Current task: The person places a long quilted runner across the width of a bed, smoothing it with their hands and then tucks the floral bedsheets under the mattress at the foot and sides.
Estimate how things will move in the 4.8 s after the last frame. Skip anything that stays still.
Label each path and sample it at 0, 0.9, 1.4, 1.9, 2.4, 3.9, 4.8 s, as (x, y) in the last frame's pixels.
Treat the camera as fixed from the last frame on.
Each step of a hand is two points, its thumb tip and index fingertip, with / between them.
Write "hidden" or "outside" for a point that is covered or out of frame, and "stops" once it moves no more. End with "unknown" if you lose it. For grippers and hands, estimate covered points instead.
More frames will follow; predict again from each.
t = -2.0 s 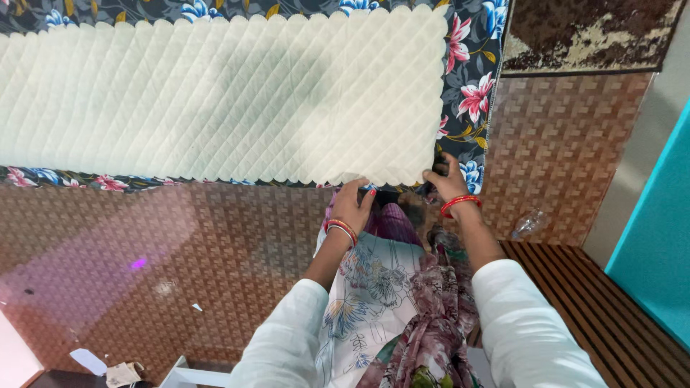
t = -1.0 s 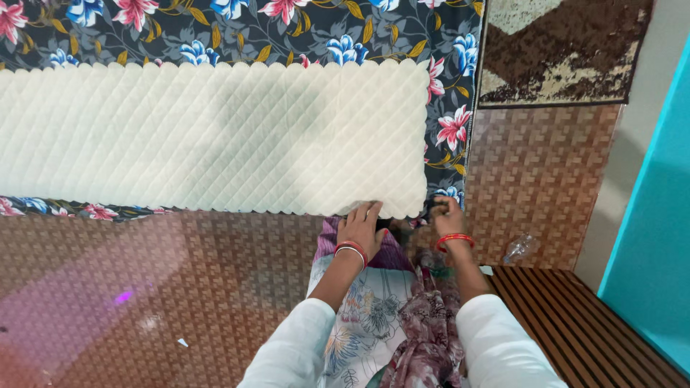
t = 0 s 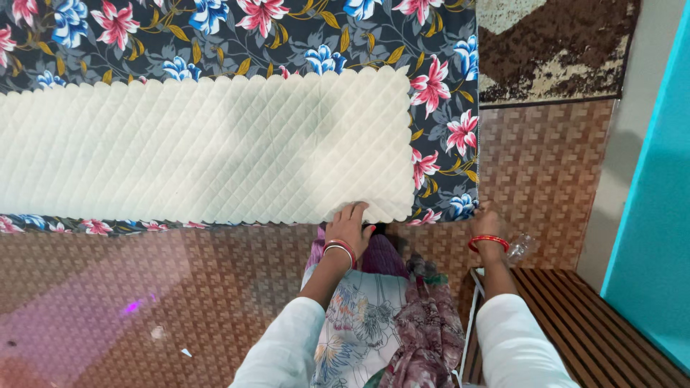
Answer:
cream quilted runner: (183, 150) (162, 154) (152, 155) (126, 157) (110, 156) (139, 138) (73, 145)
dark floral bedsheet: (237, 38) outside stops
left hand: (372, 231)/(365, 206) (370, 210)/(357, 168) (346, 221)/(334, 188) (301, 208)/(277, 179) (228, 203)/(209, 173) (195, 200)/(172, 169) (40, 217)/(23, 199)
right hand: (476, 210)/(481, 210) (383, 200)/(382, 163) (402, 180)/(404, 172) (362, 191)/(362, 153) (322, 188)/(326, 146) (283, 191)/(277, 153) (165, 222)/(146, 202)

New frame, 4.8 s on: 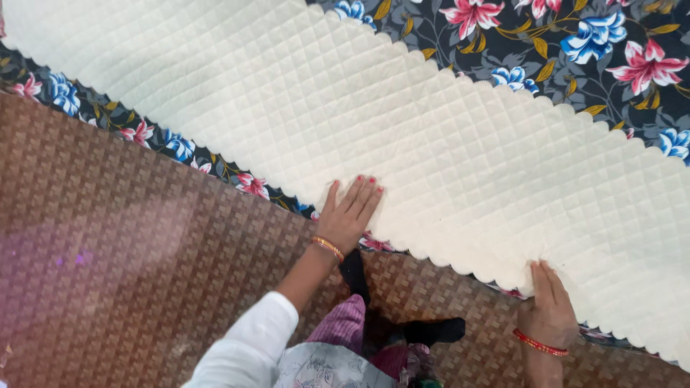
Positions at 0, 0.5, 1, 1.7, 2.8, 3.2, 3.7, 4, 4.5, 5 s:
cream quilted runner: (329, 124) (333, 123) (399, 154) (420, 147) (420, 147) (420, 147) (420, 147) (420, 147) (420, 147) hidden
left hand: (360, 213)/(377, 188) (329, 159)/(321, 126) (335, 189)/(310, 151) outside outside outside outside outside unknown
right hand: (538, 295)/(538, 264) (424, 254)/(434, 210) (425, 272)/(427, 226) outside outside outside outside outside outside unknown

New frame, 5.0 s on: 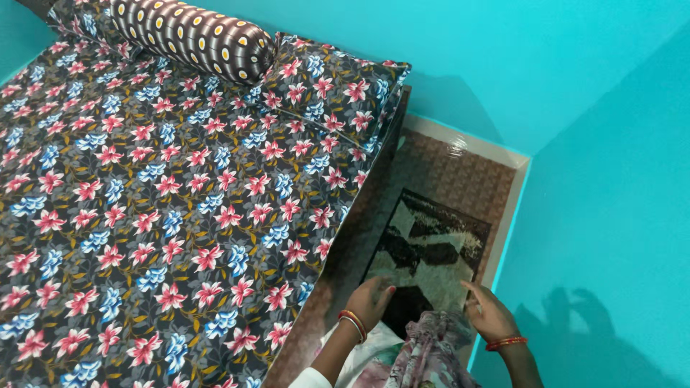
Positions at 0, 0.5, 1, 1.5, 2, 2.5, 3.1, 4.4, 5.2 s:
floral pillow: (332, 89) (332, 89) (332, 89) (325, 93) (325, 94) (324, 105) (318, 90) (317, 96) (322, 102)
left hand: (392, 289)/(389, 279) (398, 178)/(395, 176) (381, 104)/(375, 104) (340, 118)/(335, 130) (328, 120)/(329, 139) (328, 116)/(330, 131) (316, 87)/(299, 96) (292, 80)/(273, 85) (297, 77)/(278, 80)
right hand: (468, 300)/(462, 280) (455, 187)/(446, 175) (421, 99)/(413, 89) (376, 61)/(364, 44) (353, 53)/(345, 50) (363, 82)/(360, 80) (336, 63)/(327, 44) (297, 75)/(286, 62) (300, 70)/(291, 59)

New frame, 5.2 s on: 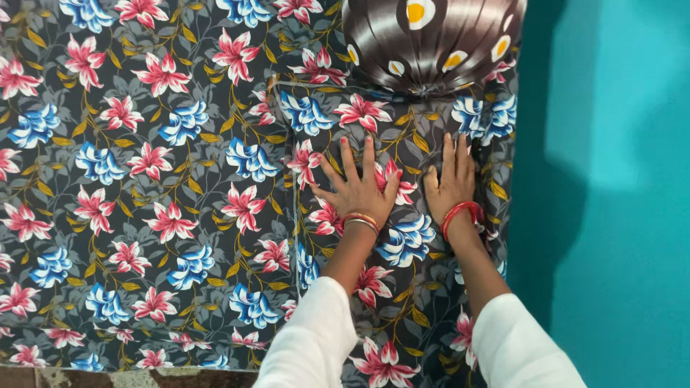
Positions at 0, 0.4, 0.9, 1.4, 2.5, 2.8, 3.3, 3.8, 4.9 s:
dark floral bedsheet: (151, 172) (151, 172) (151, 172) (151, 172) (151, 172) (151, 172) (151, 172) (167, 240) (187, 247)
floral pillow: (390, 232) (381, 248) (385, 255) (381, 246) (382, 253) (380, 253) (375, 259) (372, 298) (372, 298)
left hand: (399, 181)/(369, 145) (393, 328)/(385, 292) (370, 376)/(369, 344) (348, 371)/(309, 328) (372, 355)/(366, 322) (371, 361)/(364, 328) outside/(339, 377) (253, 370)/(247, 363) (283, 380)/(292, 384)
right hand: (431, 169)/(449, 135) (415, 316)/(430, 289) (428, 363)/(448, 341) (443, 360)/(473, 344) (396, 358)/(412, 332) (396, 359)/(412, 336) outside/(403, 373) outside outside/(348, 382)

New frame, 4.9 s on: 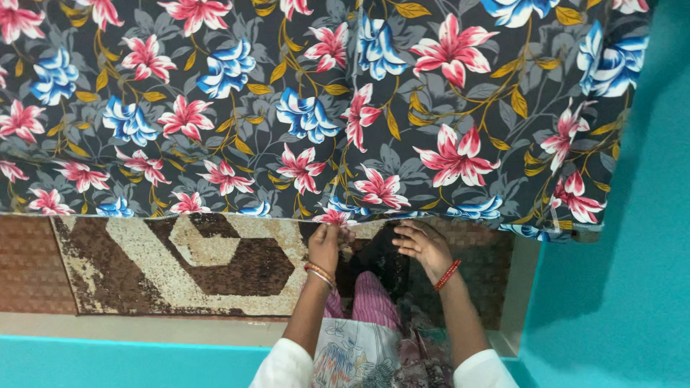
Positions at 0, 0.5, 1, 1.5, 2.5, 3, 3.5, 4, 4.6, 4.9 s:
dark floral bedsheet: (210, 97) (250, 90) (260, 68) (259, 71) (159, 85) (99, 96) outside stops
left hand: (334, 224)/(343, 229) (320, 237)/(327, 247) (323, 216)/(330, 218) (333, 222)/(337, 227) (219, 213)/(219, 218) (92, 195)/(105, 199) (137, 234)/(144, 238) (232, 248)/(234, 243) (432, 385)/(426, 364) (484, 381)/(475, 356)
right hand: (416, 231)/(407, 225) (460, 228)/(456, 224) (520, 230)/(522, 211) (567, 251)/(565, 236) (273, 235)/(275, 225) (255, 222)/(253, 237) (248, 222)/(249, 233) (277, 274)/(278, 256) outside outside/(537, 384)

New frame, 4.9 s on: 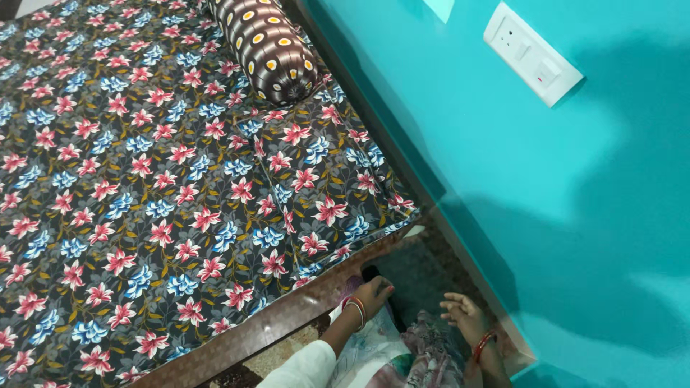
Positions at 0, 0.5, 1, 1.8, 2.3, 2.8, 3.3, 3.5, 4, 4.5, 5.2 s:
dark floral bedsheet: (124, 172) (124, 172) (202, 163) (218, 170) (209, 168) (210, 160) (189, 178) (139, 178) stops
left hand: (392, 289)/(388, 285) (412, 234)/(409, 233) (420, 224)/(415, 218) (418, 219)/(415, 210) (424, 222)/(422, 220) (421, 220)/(419, 213) (439, 230)/(430, 228) (442, 238)/(437, 235) (387, 226)/(379, 218) (304, 305)/(294, 301) (200, 384)/(194, 385)
right hand: (448, 299)/(444, 292) (446, 239)/(444, 234) (425, 212)/(428, 211) (423, 217)/(423, 216) (430, 205)/(428, 205) (412, 191)/(406, 188) (437, 192)/(434, 190) (436, 183)/(430, 182) (375, 186)/(366, 183) (303, 268)/(291, 266) (216, 316)/(206, 317)

